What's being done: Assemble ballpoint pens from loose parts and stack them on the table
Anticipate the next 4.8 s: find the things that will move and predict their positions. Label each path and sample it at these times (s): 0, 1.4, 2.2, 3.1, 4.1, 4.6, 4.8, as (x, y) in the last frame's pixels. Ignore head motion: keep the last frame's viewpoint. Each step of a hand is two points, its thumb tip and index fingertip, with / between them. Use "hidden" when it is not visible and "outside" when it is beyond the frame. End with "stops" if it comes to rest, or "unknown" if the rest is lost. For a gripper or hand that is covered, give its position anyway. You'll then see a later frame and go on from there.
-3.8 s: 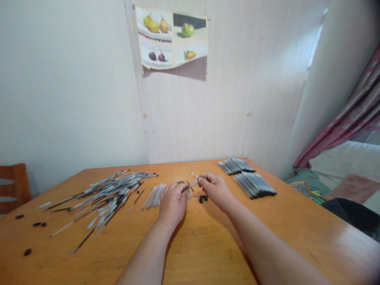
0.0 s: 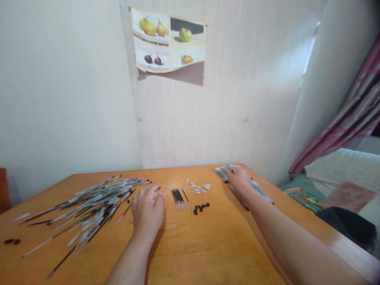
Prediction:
translucent pen barrel: hidden hidden (171, 187) (161, 189) (158, 193) (165, 198) (172, 194)
black ink refill: (186, 196) (186, 196) (186, 196) hidden (171, 196) (182, 182) (192, 180)
left hand: (159, 193)/(161, 188) (140, 193)/(141, 192) (168, 196)/(170, 194) (165, 193)/(167, 193) (160, 188)/(162, 187) (169, 193)/(171, 191) (176, 198)/(179, 197)

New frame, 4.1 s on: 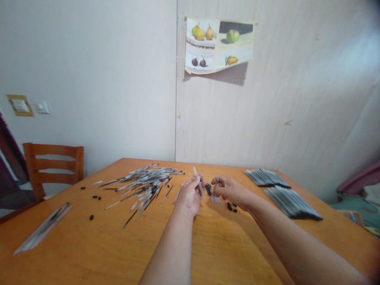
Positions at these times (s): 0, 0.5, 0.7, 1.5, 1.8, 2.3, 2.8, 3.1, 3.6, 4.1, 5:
translucent pen barrel: (198, 181) (204, 186) (210, 185) (213, 192) (215, 192) (214, 189) (215, 188) (215, 189) (219, 193) stops
black ink refill: (211, 186) (222, 174) (233, 174) (230, 182) (225, 186) hidden hidden hidden hidden hidden hidden
small black pen tip: hidden (240, 212) (240, 212) (240, 212) (240, 212) (240, 212) (240, 197) (241, 189) stops
left hand: (201, 177)/(201, 177) (209, 182)/(210, 181) (215, 189)/(216, 188) (217, 195)/(218, 195) (218, 196)/(221, 195) (216, 194)/(219, 194) (216, 194)/(218, 194) (217, 194)/(219, 194) (220, 199)/(222, 198) stops
right hand: (213, 191)/(212, 187) (233, 174)/(233, 175) (247, 169)/(248, 169) (241, 173)/(246, 172) (233, 179)/(231, 181) (227, 211)/(227, 211) (229, 218)/(224, 218) (232, 191)/(229, 191) stops

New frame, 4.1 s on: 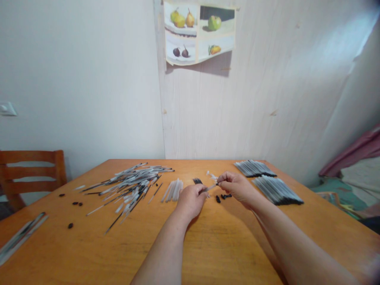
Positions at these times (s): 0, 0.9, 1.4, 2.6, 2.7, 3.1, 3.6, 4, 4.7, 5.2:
right hand: (221, 185)/(219, 184) (219, 186)/(218, 184) (216, 183)/(222, 189) (215, 178)/(219, 187) (216, 177)/(219, 187) (216, 177)/(219, 185) (215, 177)/(218, 184) (216, 178)/(217, 183) (216, 176)/(218, 184) (217, 175)/(219, 183)

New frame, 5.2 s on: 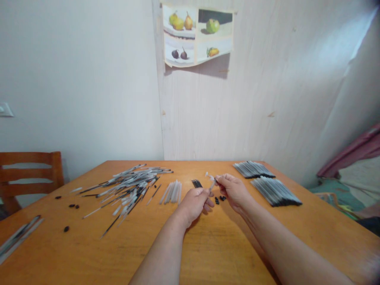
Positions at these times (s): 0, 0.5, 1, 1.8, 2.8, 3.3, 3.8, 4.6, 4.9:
translucent pen barrel: (210, 189) (209, 190) (204, 187) (186, 175) (187, 176) (185, 178) (185, 180) (191, 183) (191, 183)
small black pen tip: (215, 180) (215, 180) (212, 177) (185, 166) (186, 167) (179, 166) (171, 172) (178, 174) (178, 175)
translucent pen cap: hidden hidden hidden hidden hidden (205, 174) (204, 196) (205, 192) (205, 191)
left hand: (210, 190)/(214, 197) (210, 193)/(211, 199) (208, 190)/(208, 194) (191, 177)/(191, 181) (190, 179)/(191, 182) (189, 176)/(189, 178) (189, 175)/(187, 180) (196, 179)/(194, 184) (197, 179)/(195, 184)
right hand: (216, 177)/(218, 184) (215, 178)/(217, 185) (222, 173)/(222, 179) (216, 171)/(217, 173) (206, 177)/(207, 176) (204, 173)/(205, 176) (210, 192)/(209, 191) stops

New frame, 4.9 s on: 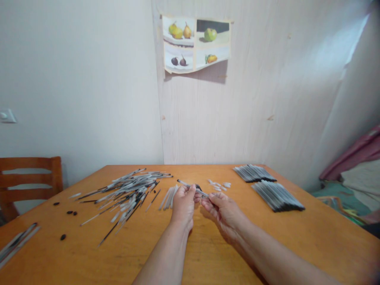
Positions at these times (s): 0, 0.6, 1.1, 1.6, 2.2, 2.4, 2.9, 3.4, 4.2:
translucent pen barrel: (191, 188) (194, 188) (220, 189) (216, 199) hidden hidden hidden hidden hidden
left hand: (197, 184)/(195, 189) (197, 184)/(196, 189) (207, 194)/(209, 191) (203, 196)/(207, 186) (200, 192)/(198, 182) (200, 192)/(198, 182) (199, 192)/(197, 183) (198, 192)/(196, 183) (172, 182)/(171, 179)
right hand: (209, 196)/(210, 198) (207, 196)/(208, 200) (216, 186)/(216, 197) (219, 200)/(222, 206) (261, 176)/(261, 178) (260, 176)/(259, 177) (257, 175)/(256, 174) (255, 174)/(256, 174) (232, 174)/(233, 181)

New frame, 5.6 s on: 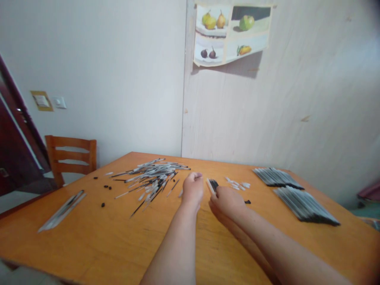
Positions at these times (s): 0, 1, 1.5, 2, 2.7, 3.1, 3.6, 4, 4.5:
translucent pen barrel: (210, 188) (205, 174) (206, 174) (206, 174) (209, 176) (218, 180) (220, 181) (221, 183) (222, 185)
black ink refill: hidden hidden hidden hidden (227, 174) (235, 169) (230, 169) (231, 171) (231, 174)
right hand: (216, 196)/(218, 199) (220, 190)/(224, 189) (223, 191)/(224, 191) unknown

